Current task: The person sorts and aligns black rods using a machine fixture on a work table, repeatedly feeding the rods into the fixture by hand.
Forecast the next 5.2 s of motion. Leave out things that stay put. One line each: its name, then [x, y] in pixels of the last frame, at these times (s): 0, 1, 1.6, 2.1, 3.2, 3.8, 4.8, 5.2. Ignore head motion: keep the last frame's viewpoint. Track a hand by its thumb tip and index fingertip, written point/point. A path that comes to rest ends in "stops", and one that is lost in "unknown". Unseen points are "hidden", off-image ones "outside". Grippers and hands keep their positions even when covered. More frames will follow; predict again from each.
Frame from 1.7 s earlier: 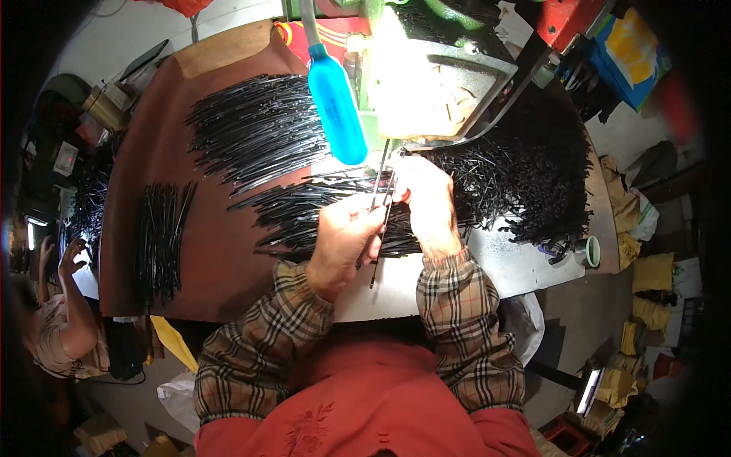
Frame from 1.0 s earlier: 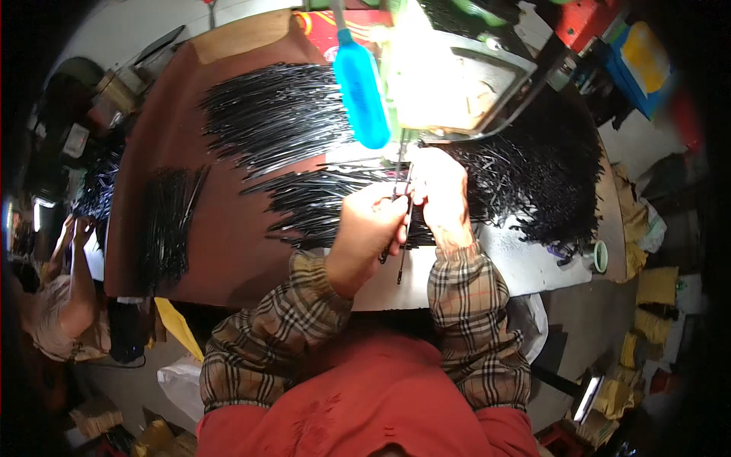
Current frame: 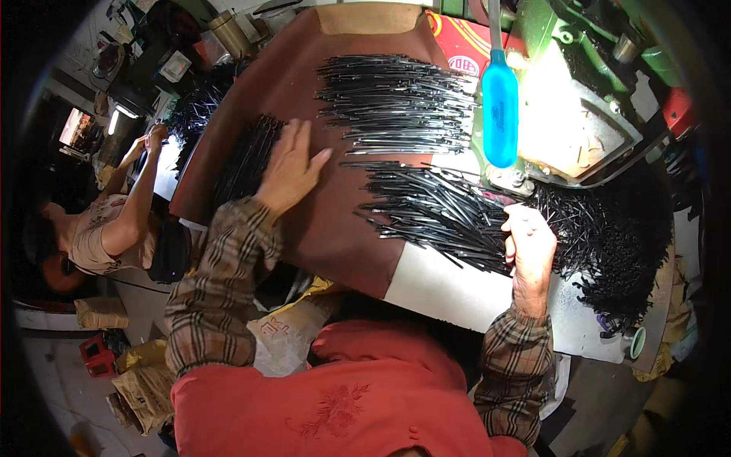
short black rod: hidden hidden [447, 260] [447, 260] [445, 265] [448, 269] [471, 206] [477, 205]
left hand: [322, 150]/[302, 120] [337, 77]/[310, 83] [366, 75]/[344, 77] [394, 158]/[392, 149] [465, 269]/[467, 275] [459, 272]/[462, 270] [486, 216]/[486, 209] [489, 215]/[490, 204]
right hand: [514, 214]/[509, 211] [512, 218]/[506, 216] [512, 220]/[506, 217] [480, 265]/[487, 260] [472, 300]/[480, 300] [543, 289]/[548, 290] [504, 224]/[504, 214] [510, 223]/[511, 202]

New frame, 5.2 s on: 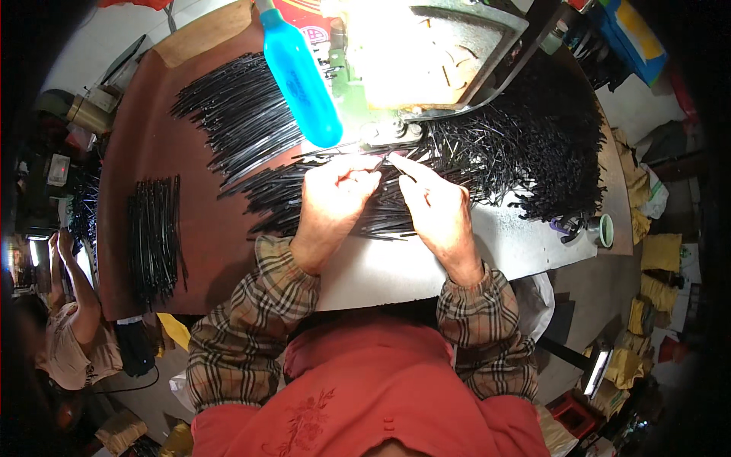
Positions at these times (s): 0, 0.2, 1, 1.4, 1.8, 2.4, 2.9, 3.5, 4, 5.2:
short black rod: [370, 170] [372, 169] [381, 143] [385, 135] [383, 138] [385, 131] [431, 183] [435, 189] [444, 184] [428, 158]
left hand: [380, 179]/[378, 167] [377, 181]/[376, 167] [374, 156]/[378, 137] [371, 147]/[379, 127] [369, 148]/[380, 131] [367, 142]/[377, 128] [394, 163]/[401, 154] [296, 147]/[294, 141] [339, 162]/[362, 135] [373, 160]/[375, 159]
right hand: [406, 178]/[399, 155] [409, 182]/[400, 161] [409, 150]/[404, 145] [411, 140]/[406, 135] [412, 145]/[406, 140] [416, 143]/[408, 138] [440, 197]/[436, 159] [417, 186]/[417, 181] [420, 177]/[412, 170] [406, 161]/[398, 157]

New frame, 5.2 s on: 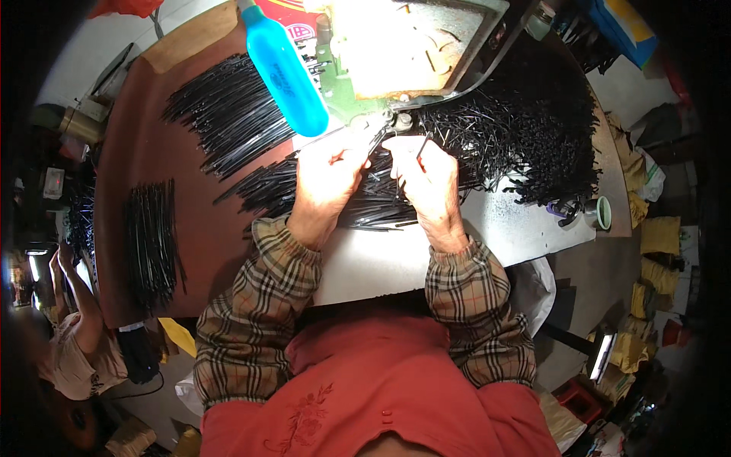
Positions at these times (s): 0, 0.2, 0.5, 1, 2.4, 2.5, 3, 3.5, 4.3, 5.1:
short black rod: [421, 147] [421, 146] [421, 139] [423, 123] [422, 132] [431, 132] [433, 130] [435, 115] [437, 123] [348, 258]
black channel rod: [375, 142] [377, 141] [375, 134] [376, 127] [368, 137] [379, 134] [383, 129] [385, 113] [385, 126] [348, 239]
left hand: [366, 151]/[369, 150] [370, 152]/[371, 144] [372, 147]/[371, 136] [363, 135]/[367, 124] [347, 148]/[350, 149] [356, 141]/[356, 142] [365, 135]/[366, 137] [364, 118]/[369, 119] [364, 121]/[369, 124] [329, 193]/[338, 180]
right hand: [399, 150]/[391, 147] [401, 149]/[389, 146] [399, 141]/[388, 139] [403, 131]/[395, 131] [410, 129]/[405, 133] [417, 130]/[410, 132] [421, 127]/[412, 131] [428, 114]/[419, 107] [432, 122]/[426, 118] [508, 205]/[515, 197]

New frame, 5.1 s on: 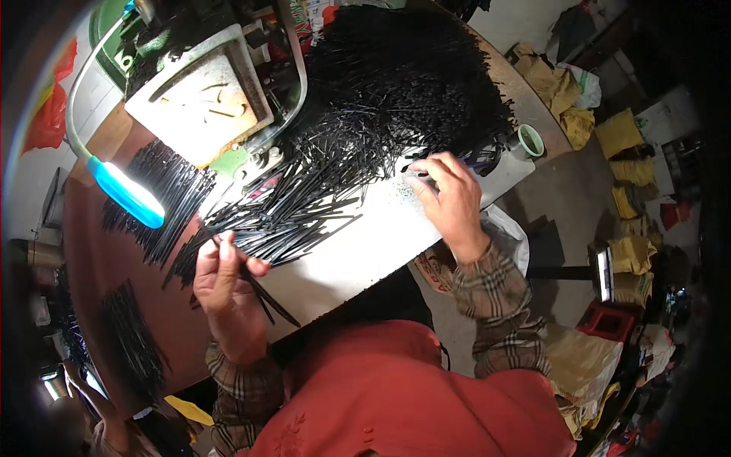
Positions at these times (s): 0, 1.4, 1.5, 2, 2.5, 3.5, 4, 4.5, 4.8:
short black rod: [260, 299] [238, 200] [237, 198] [242, 194] [246, 178] [242, 198] [246, 195] [250, 188] [244, 191]
black channel rod: [254, 283] [258, 262] [257, 264] [262, 270] [268, 261] [263, 256] [265, 253] [271, 240] [272, 243]
long thin black rod: hidden [296, 247] [293, 248] [288, 253] [294, 242] [296, 241] [276, 246] [278, 233] [283, 238]
left hand: [221, 251]/[226, 237] [253, 208]/[246, 191] [256, 207]/[250, 188] [258, 201]/[257, 185] [258, 182]/[259, 168] [260, 233]/[266, 225] [267, 243]/[270, 226] [270, 226]/[274, 212] [267, 228]/[276, 215]
right hand: [410, 182]/[412, 172] [267, 184]/[258, 185] [264, 185]/[259, 189] [261, 187]/[257, 192] [264, 169]/[257, 177] [262, 161]/[268, 176] [264, 178]/[260, 180] [270, 172]/[265, 181] [272, 168]/[263, 176]

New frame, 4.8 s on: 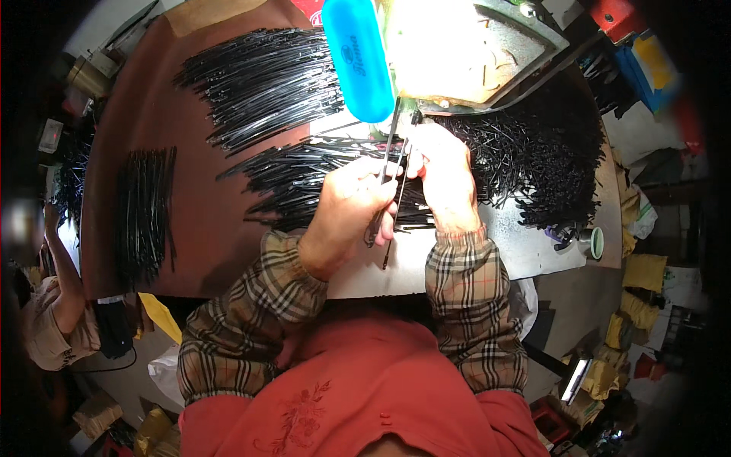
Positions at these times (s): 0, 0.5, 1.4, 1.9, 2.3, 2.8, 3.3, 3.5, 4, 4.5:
short black rod: hidden hidden [319, 225] [317, 229] [338, 239] [337, 233] [381, 245] [377, 242] [383, 234] [370, 170]
left hand: [393, 189]/[406, 181] [402, 183]/[411, 178] [238, 187]/[238, 161] [254, 198]/[261, 177] [324, 249]/[335, 229] [326, 245]/[338, 230] [387, 253]/[399, 243] [381, 252]/[393, 242] [379, 246]/[389, 235] [390, 178]/[389, 171]
right hand: [424, 137]/[407, 137] [425, 137]/[411, 142] [413, 215]/[416, 208] [335, 236]/[346, 232] [364, 246]/[369, 237] [487, 199]/[493, 195] [481, 207]/[479, 200] [482, 208]/[483, 201] [491, 181]/[496, 170] [409, 186]/[412, 180]

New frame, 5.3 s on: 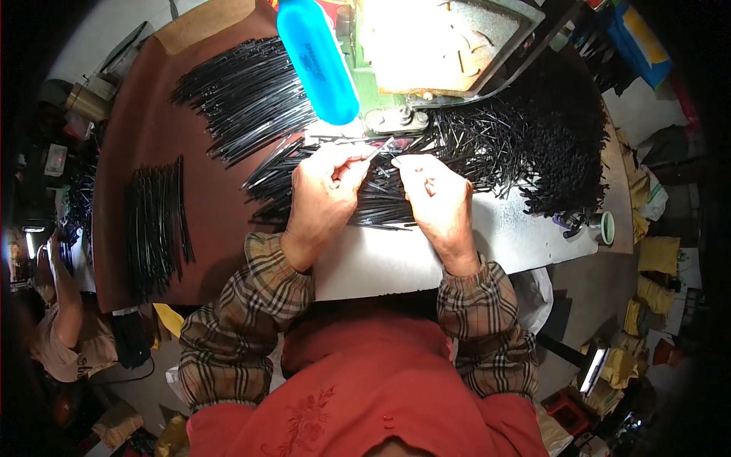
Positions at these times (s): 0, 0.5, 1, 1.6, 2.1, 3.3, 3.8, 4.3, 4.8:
short black rod: [370, 157] [379, 141] [383, 121] [388, 116] [388, 186] [399, 179] [412, 173] [406, 196] [408, 186]
left hand: [361, 166]/[366, 153] [371, 152]/[373, 142] [377, 129]/[378, 118] [368, 135]/[382, 115] [396, 146]/[394, 138] [377, 183]/[376, 167] [309, 147]/[319, 133] [305, 134]/[307, 125] [382, 142]/[384, 130]
right hand: [409, 171]/[404, 164] [413, 159]/[406, 151] [416, 134]/[412, 130] [421, 130]/[414, 124] [421, 155]/[415, 147] [424, 175]/[418, 169] [403, 173]/[397, 168] [406, 171]/[399, 167] [410, 151]/[400, 148]

